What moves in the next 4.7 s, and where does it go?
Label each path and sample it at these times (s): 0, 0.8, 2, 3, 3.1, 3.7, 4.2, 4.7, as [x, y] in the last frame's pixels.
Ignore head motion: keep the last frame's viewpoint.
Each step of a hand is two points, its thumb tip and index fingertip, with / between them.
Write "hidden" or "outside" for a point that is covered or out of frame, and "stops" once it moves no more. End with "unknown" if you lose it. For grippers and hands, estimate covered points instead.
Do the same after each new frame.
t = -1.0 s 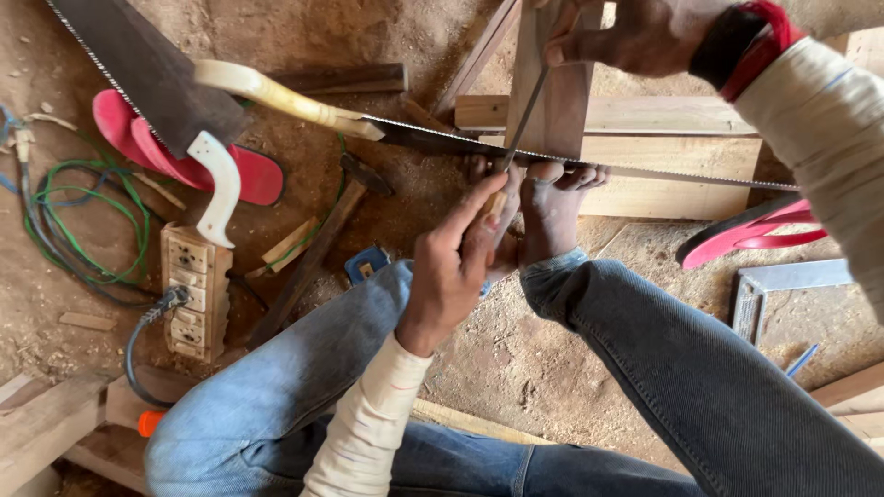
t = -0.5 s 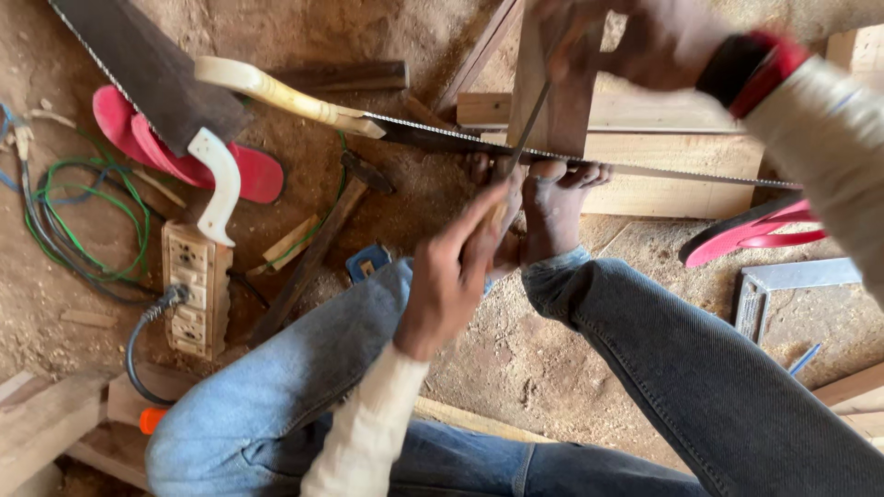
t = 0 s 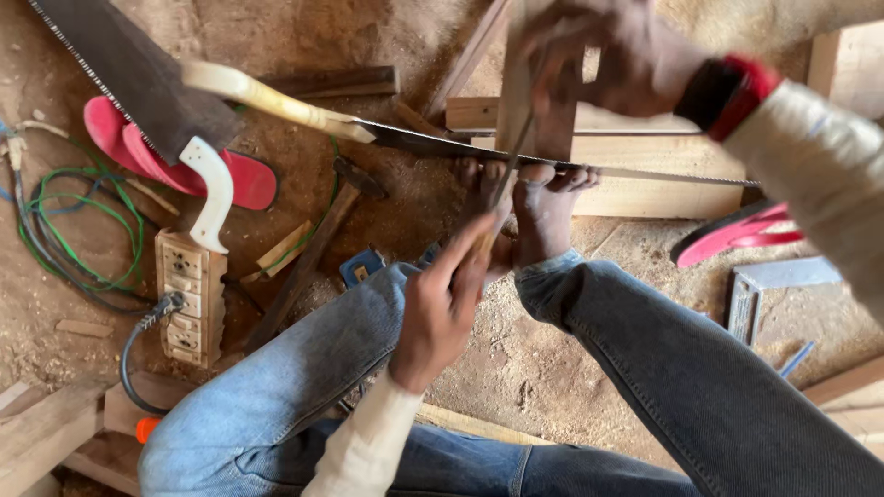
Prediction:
metal file with wooden handle: [504, 184] [509, 168] [497, 216] [525, 155] [501, 204] [503, 213] [510, 180] [523, 159]
left hand: [478, 257]/[486, 219] [488, 246]/[496, 205] [477, 293]/[483, 251] [501, 244]/[510, 202] [482, 289]/[489, 247] [487, 300]/[495, 254] [504, 266]/[509, 220] [515, 243]/[520, 209]
right hand: [534, 183]/[548, 166] [513, 136]/[555, 120] [494, 170]/[530, 157] [507, 165]/[548, 151] [510, 169]/[542, 147] [489, 157]/[530, 135] [511, 177]/[520, 152] [490, 172]/[534, 149]

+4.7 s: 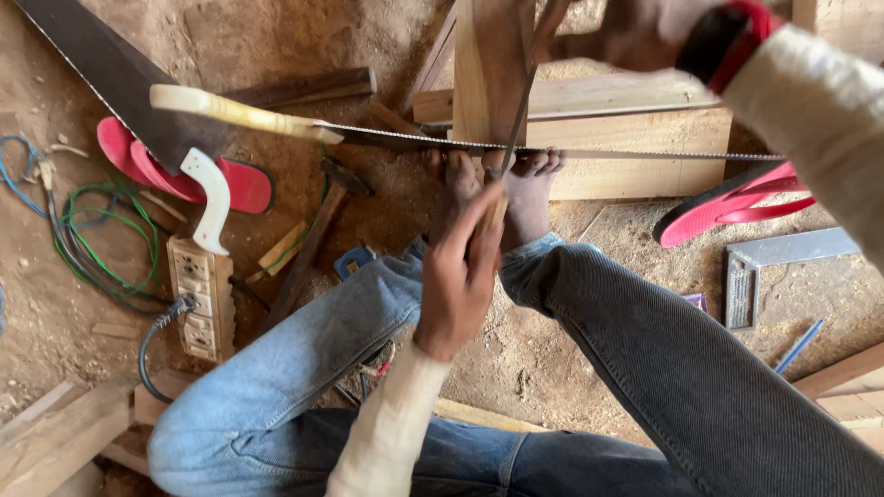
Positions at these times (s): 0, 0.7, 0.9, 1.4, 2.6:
metal file with wooden handle: [511, 149] [485, 212] [495, 207] [486, 223] [488, 228]
left hand: [492, 230]/[494, 196] [467, 289]/[473, 242] [477, 275]/[483, 231] [472, 292]/[477, 250] [477, 290]/[480, 244]
right hand: [488, 165]/[531, 139] [495, 164]/[499, 148] [479, 161]/[505, 143] [479, 169]/[511, 148] [476, 170]/[494, 146]

